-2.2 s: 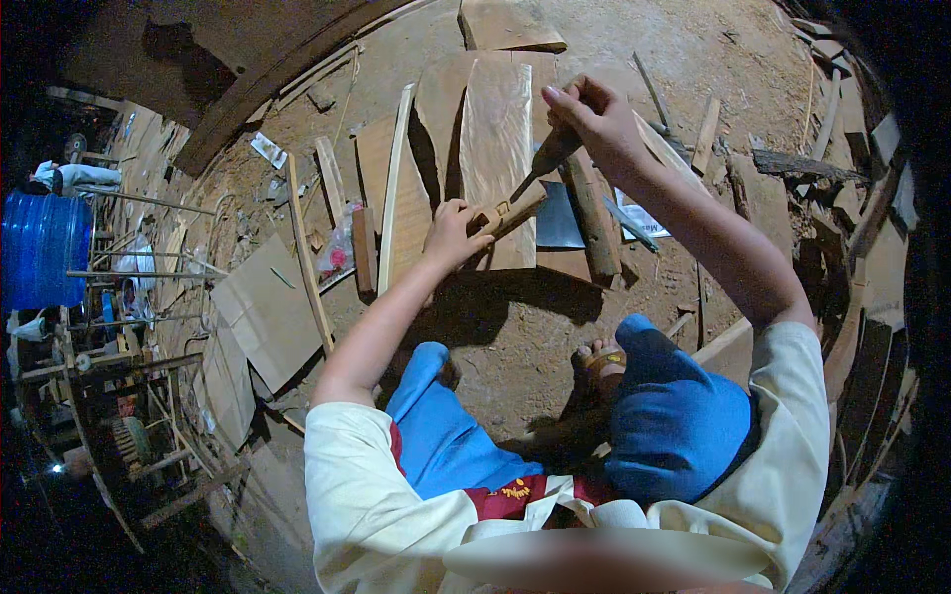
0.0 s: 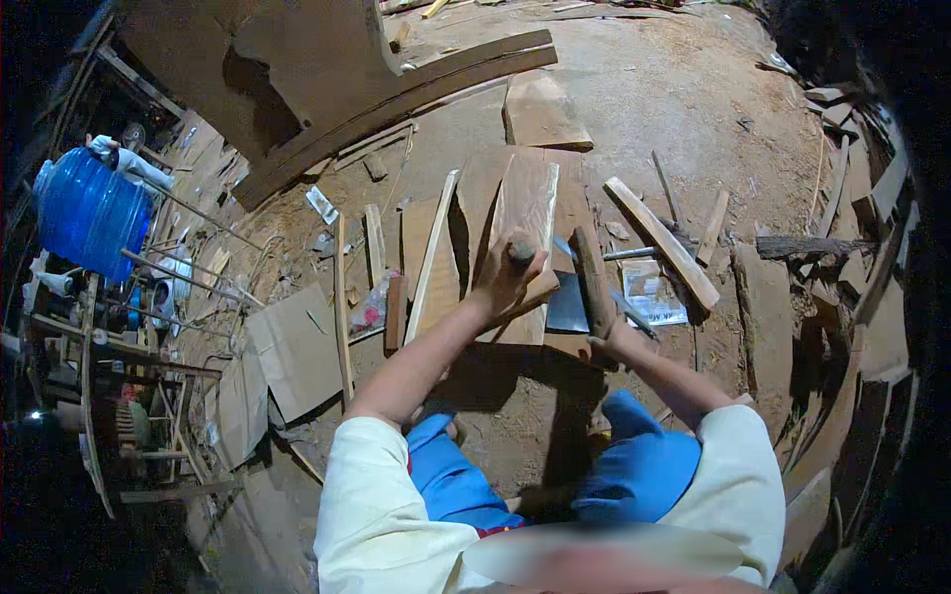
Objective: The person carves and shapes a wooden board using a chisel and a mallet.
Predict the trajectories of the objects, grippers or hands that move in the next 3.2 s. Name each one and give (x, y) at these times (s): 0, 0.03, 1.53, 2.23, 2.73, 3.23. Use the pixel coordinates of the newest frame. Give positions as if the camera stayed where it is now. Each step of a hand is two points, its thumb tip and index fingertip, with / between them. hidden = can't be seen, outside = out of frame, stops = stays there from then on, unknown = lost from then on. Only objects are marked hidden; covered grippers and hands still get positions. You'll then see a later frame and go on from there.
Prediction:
wooden-handled chisel: (519, 252) (520, 253) (537, 241) stops
thick wooden club mallet: (594, 285) (594, 286) (574, 232) (598, 283) (589, 296) (588, 314)
left hand: (546, 261)/(532, 247) (547, 261)/(533, 247) (554, 253)/(545, 238) (557, 252)/(543, 232) (557, 251)/(543, 228) (542, 229)/(551, 229)
right hand: (593, 339)/(618, 326) (591, 343)/(616, 329) (633, 320)/(649, 277) (606, 334)/(625, 314) (606, 348)/(613, 340) (537, 234)/(534, 201)

